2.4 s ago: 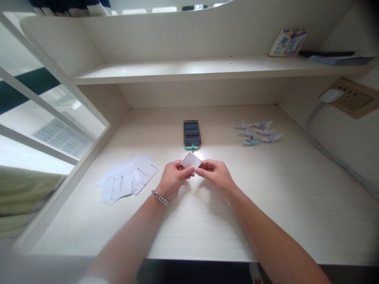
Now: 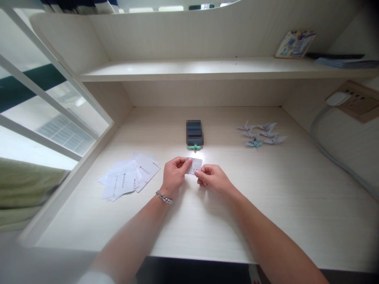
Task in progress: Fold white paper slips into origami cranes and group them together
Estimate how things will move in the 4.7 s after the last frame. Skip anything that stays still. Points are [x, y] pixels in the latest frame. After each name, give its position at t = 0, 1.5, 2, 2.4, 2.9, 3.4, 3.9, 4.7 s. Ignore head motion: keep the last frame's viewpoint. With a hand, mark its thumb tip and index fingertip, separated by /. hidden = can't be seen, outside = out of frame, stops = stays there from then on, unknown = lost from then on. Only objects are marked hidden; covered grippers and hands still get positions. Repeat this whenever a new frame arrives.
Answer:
left hand: [192, 161]/[192, 162] [192, 161]/[194, 165] [200, 167]/[198, 168] [198, 165]/[195, 164] [199, 167]/[198, 169] [201, 171]/[198, 173] [197, 166]/[195, 169] [196, 166]/[195, 167]
right hand: [194, 172]/[201, 179] [203, 162]/[203, 168] [204, 161]/[204, 166] [200, 165]/[202, 169] [200, 166]/[201, 171] stops

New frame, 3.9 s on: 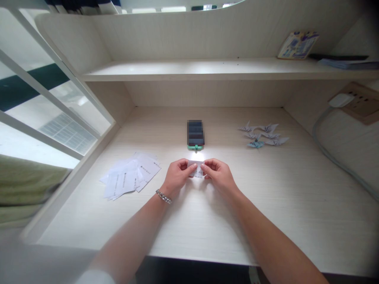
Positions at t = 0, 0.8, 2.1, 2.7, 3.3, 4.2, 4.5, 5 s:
folded white paper slip: [198, 169] [197, 173] [199, 180] [201, 174] [195, 172] [195, 170] [201, 178] [210, 173]
left hand: [198, 166]/[196, 169] [197, 166]/[196, 168] [199, 171]/[198, 174] [198, 169]/[197, 171] [192, 161]/[192, 164] [191, 160]/[191, 162] [198, 171]/[199, 172] [195, 170]/[196, 172]
right hand: [201, 166]/[202, 168] [202, 169]/[201, 170] [204, 173]/[203, 175] [203, 168]/[202, 169] [204, 171]/[204, 172] [204, 167]/[202, 167] [204, 169]/[203, 171] [211, 163]/[210, 166]

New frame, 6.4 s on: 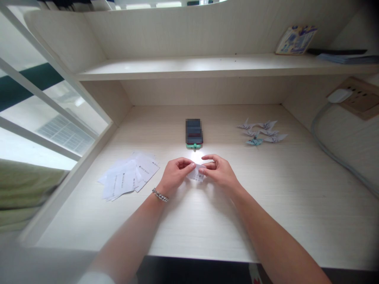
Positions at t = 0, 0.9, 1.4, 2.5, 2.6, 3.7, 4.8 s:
folded white paper slip: [198, 173] [196, 174] [198, 169] [202, 162] [202, 162] [203, 166] [205, 165]
left hand: [196, 166]/[195, 164] [195, 169]/[194, 168] [196, 163]/[197, 161] [201, 156]/[202, 154] [201, 156]/[202, 154] [203, 159]/[204, 157] [208, 156]/[206, 152]
right hand: [200, 170]/[202, 159] [198, 171]/[197, 170] [202, 166]/[199, 163] [207, 161]/[206, 155] [207, 162]/[205, 156] [206, 161]/[204, 160] [208, 160]/[206, 157]

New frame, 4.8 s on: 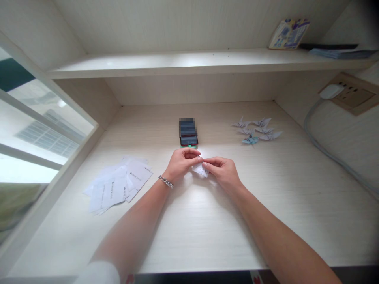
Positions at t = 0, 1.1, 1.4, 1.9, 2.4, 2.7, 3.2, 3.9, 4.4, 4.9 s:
right hand: [204, 164]/[202, 161] [204, 168]/[203, 164] [203, 167]/[203, 163] [202, 166]/[202, 164] [202, 165]/[202, 167] [202, 166]/[202, 167] [201, 165]/[203, 170] [203, 163]/[205, 169] stops

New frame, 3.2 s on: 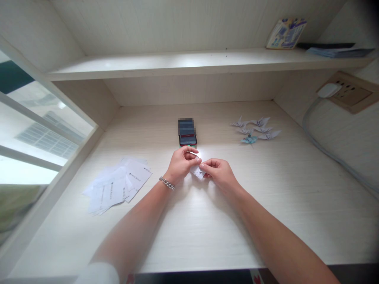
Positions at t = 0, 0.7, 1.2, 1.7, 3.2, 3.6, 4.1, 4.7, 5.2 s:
folded white paper slip: [198, 171] [200, 168] [197, 163] [198, 164] [206, 169] [207, 163] [205, 162] stops
left hand: [203, 161]/[197, 154] [203, 159]/[199, 154] [202, 158]/[197, 151] [201, 158]/[196, 150] [195, 169]/[197, 171] [198, 159]/[199, 161] [204, 160]/[203, 160] stops
right hand: [200, 165]/[201, 169] [202, 163]/[204, 169] [203, 164]/[203, 168] [204, 163]/[205, 168] [211, 164]/[210, 168] [212, 159]/[212, 162] [210, 159]/[209, 162] [212, 160]/[207, 159] [210, 160]/[205, 159]

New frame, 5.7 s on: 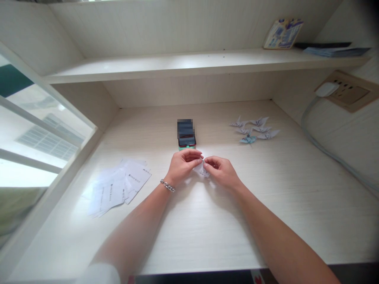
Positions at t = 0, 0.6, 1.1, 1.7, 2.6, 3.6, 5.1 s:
folded white paper slip: [202, 169] [201, 170] [203, 173] [190, 162] [205, 162] stops
left hand: [203, 161]/[202, 155] [203, 162]/[200, 156] [204, 162]/[198, 155] [190, 150]/[179, 146] [206, 163]/[204, 163] [205, 164]/[206, 161] [204, 163]/[204, 164]
right hand: [204, 165]/[201, 165] [204, 166]/[201, 166] [205, 166]/[204, 169] [205, 166]/[205, 169] [208, 159]/[208, 161] [209, 163]/[209, 161] [211, 161]/[210, 158]

